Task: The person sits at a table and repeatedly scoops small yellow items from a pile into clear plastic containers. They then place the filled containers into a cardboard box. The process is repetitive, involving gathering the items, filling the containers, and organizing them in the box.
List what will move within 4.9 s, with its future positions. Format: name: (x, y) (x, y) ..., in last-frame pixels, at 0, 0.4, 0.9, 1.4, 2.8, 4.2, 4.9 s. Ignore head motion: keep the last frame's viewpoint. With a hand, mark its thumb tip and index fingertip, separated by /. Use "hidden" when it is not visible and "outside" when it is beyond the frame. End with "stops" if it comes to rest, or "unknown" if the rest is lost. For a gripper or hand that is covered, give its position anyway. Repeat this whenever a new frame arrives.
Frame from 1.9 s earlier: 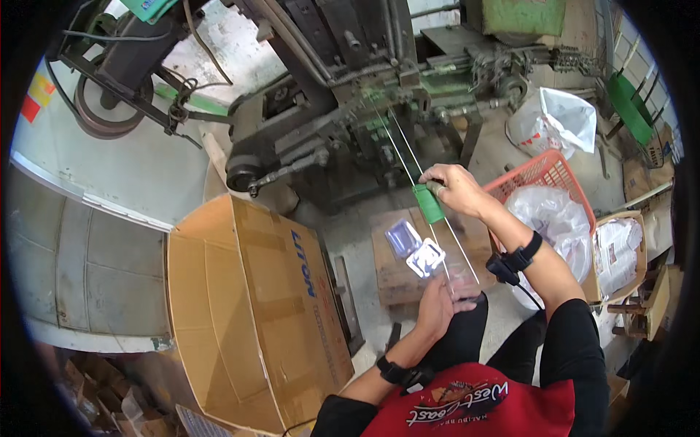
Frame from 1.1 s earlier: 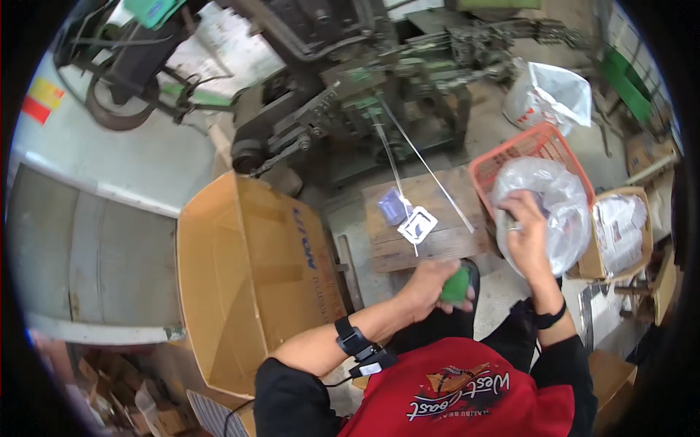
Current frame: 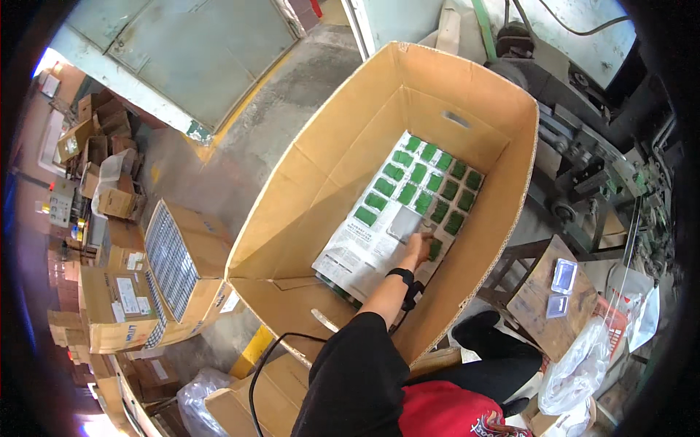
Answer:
left hand: (430, 242)/(432, 238) (427, 234)/(427, 231) (556, 249)/(543, 225) (599, 404)/(595, 396) unknown
right hand: (540, 416)/(538, 415) (517, 426)/(515, 424) (481, 420)/(479, 418) outside unknown

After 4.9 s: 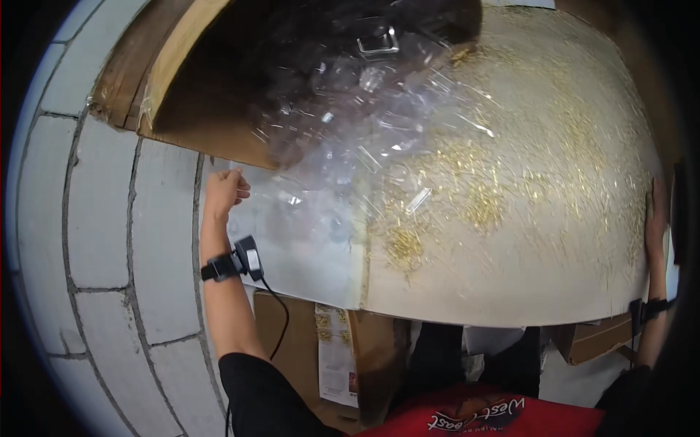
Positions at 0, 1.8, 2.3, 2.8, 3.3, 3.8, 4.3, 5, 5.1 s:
clear plastic container: hidden (400, 343) (435, 336) (445, 336) (476, 340) (483, 337) (471, 360) (452, 367) (457, 372)
bunch of gold paper clips: hidden hidden (534, 248) (524, 263) (478, 318) (483, 336) (470, 359) (452, 366) (456, 372)
left hand: (241, 169)/(244, 182) (381, 337)/(409, 312) (433, 336)/(432, 328) (433, 330)/(436, 321) (468, 322)/(482, 320) (469, 321)/(481, 319) (464, 337)/(472, 339) (443, 352)/(454, 346) (443, 351)/(455, 344)
right hand: (651, 200)/(655, 182) (591, 230)/(617, 221) (535, 256)/(551, 223) (535, 252)/(543, 220) (481, 310)/(492, 286) (511, 358)/(497, 347) (485, 363)/(477, 354) (452, 388)/(461, 362) (452, 386)/(462, 363)

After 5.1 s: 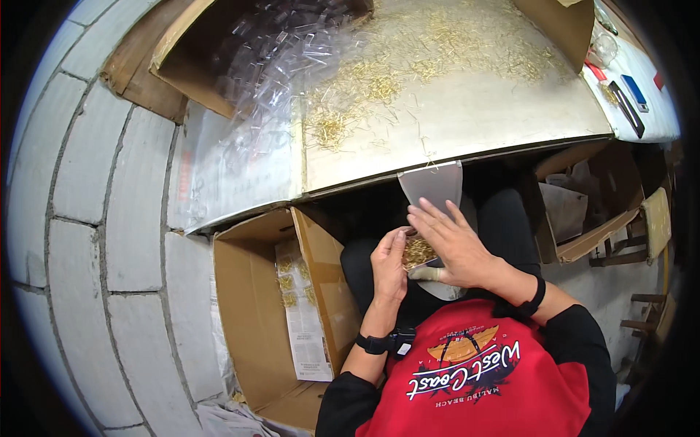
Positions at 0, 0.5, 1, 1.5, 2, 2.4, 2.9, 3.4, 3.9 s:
clear plastic container: (419, 251) (414, 257) (415, 262) (439, 254) (438, 252) (446, 248) (440, 266) (442, 252) (441, 238)
bunch of gold paper clips: (418, 251) (413, 259) (414, 262) (439, 253) (438, 252) (446, 248) (440, 267) (441, 253) (438, 239)
left hand: (396, 234)/(407, 228) (398, 243)/(409, 232) (394, 251)/(406, 246) (426, 243)/(432, 240) (423, 239)/(431, 237) (425, 226)/(438, 225) (426, 244)/(439, 248) (421, 223)/(440, 230) (420, 214)/(438, 213)
right hand: (419, 264)/(413, 221) (426, 262)/(410, 239) (420, 123)/(413, 104) (404, 140)/(390, 133) (419, 149)/(401, 143) (423, 193)/(414, 172) (471, 241)/(464, 231) (447, 239)/(438, 224) (459, 239)/(447, 214)

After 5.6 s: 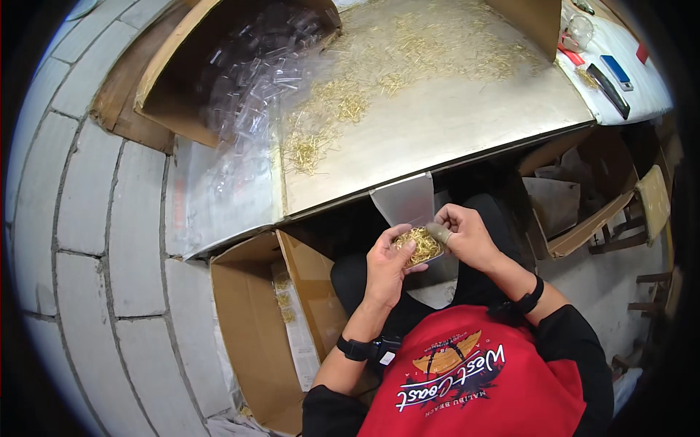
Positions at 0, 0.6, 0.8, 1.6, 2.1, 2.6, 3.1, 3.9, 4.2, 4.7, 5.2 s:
clear plastic container: (419, 246) (265, 265) (224, 297) (314, 330) stops
clear plastic container: hidden hidden hidden hidden hidden (246, 184) (251, 192) (380, 267) (412, 273) (425, 261) (425, 255)
bunch of gold paper clips: (419, 246) (265, 265) (224, 297) (314, 330) stops
bunch of gold paper clips: hidden hidden hidden hidden hidden (404, 128) (394, 137) (395, 144) (385, 151) (408, 154) (411, 249)
left hand: (407, 238)/(410, 227) (242, 256)/(263, 244) (218, 297)/(226, 287) (309, 336)/(304, 335) (243, 212)/(243, 211) (261, 185)/(258, 185) (255, 196)/(250, 204) (376, 267)/(376, 252) (394, 260)/(405, 256) (402, 247)/(421, 245) (402, 242)/(421, 238)
right hand: (432, 226)/(434, 226) (445, 210)/(431, 181) (462, 193)/(452, 165) (412, 227)/(389, 213) (361, 125)/(361, 103) (427, 122)/(423, 102) (386, 138)/(384, 112) (392, 139)/(393, 117) (372, 150)/(369, 126) (390, 125)/(391, 115) (417, 219)/(404, 197)

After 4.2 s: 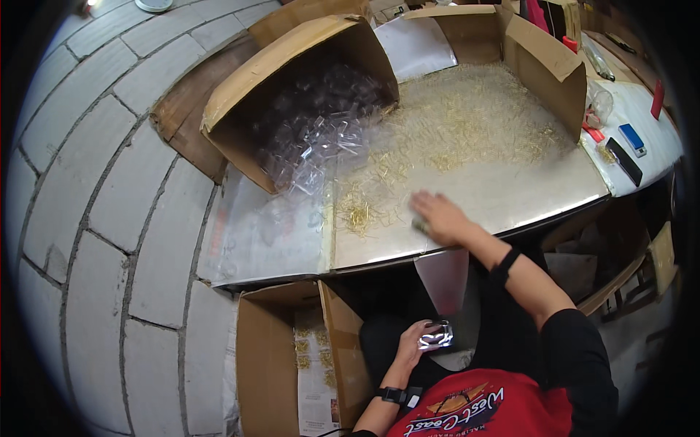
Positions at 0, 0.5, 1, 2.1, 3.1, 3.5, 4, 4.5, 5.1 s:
clear plastic container: (435, 335) (449, 325) (451, 320) (444, 328) (437, 322) (441, 320) (437, 316) (426, 314) (433, 315)
bunch of gold paper clips: (429, 223) (449, 228) (444, 310) (442, 329) (435, 325) (441, 320) (431, 324) (427, 316) (433, 315)
left hand: (421, 323)/(431, 320) (431, 311)/(447, 311) (432, 306)/(449, 304) (428, 318)/(442, 309) (416, 306)/(435, 306) (430, 313)/(433, 308) (416, 303)/(431, 299) (425, 311)/(423, 303) (428, 312)/(426, 302)
right hand: (419, 221)/(418, 199) (438, 200)/(438, 191) (452, 285)/(444, 264) (450, 313)/(445, 301) (444, 314)/(442, 306) (462, 299)/(459, 284) (445, 327)/(428, 314) (445, 321)/(438, 299) (462, 304)/(452, 288)

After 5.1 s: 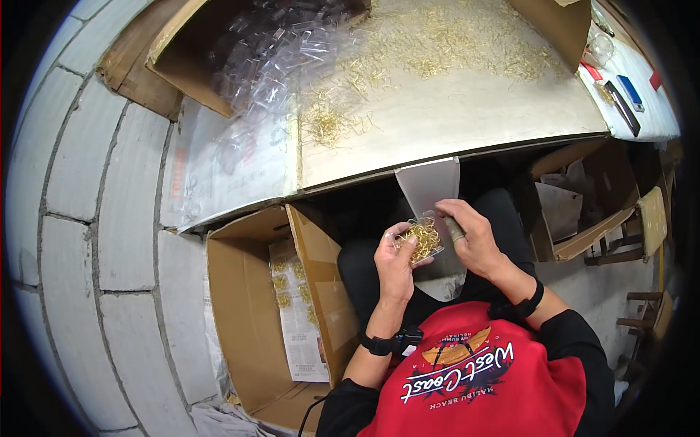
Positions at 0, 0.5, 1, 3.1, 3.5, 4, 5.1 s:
clear plastic container: (420, 240) (421, 248) (435, 251) (376, 255) (391, 258) (421, 251) (424, 253)
bunch of gold paper clips: (420, 240) (416, 254) (435, 252) (373, 257) (389, 256) (420, 250) (422, 253)
left hand: (413, 237)/(410, 225) (400, 234)/(414, 229) (423, 238)/(427, 231) (379, 269)/(365, 246) (381, 259)/(383, 247) (403, 232)/(419, 235) (408, 233)/(423, 235)
right hand: (453, 228)/(441, 208) (433, 257)/(417, 240) (435, 228)/(434, 230) (488, 95)/(487, 76) (477, 86)/(477, 72) (451, 119)/(449, 100) (445, 250)/(434, 231)

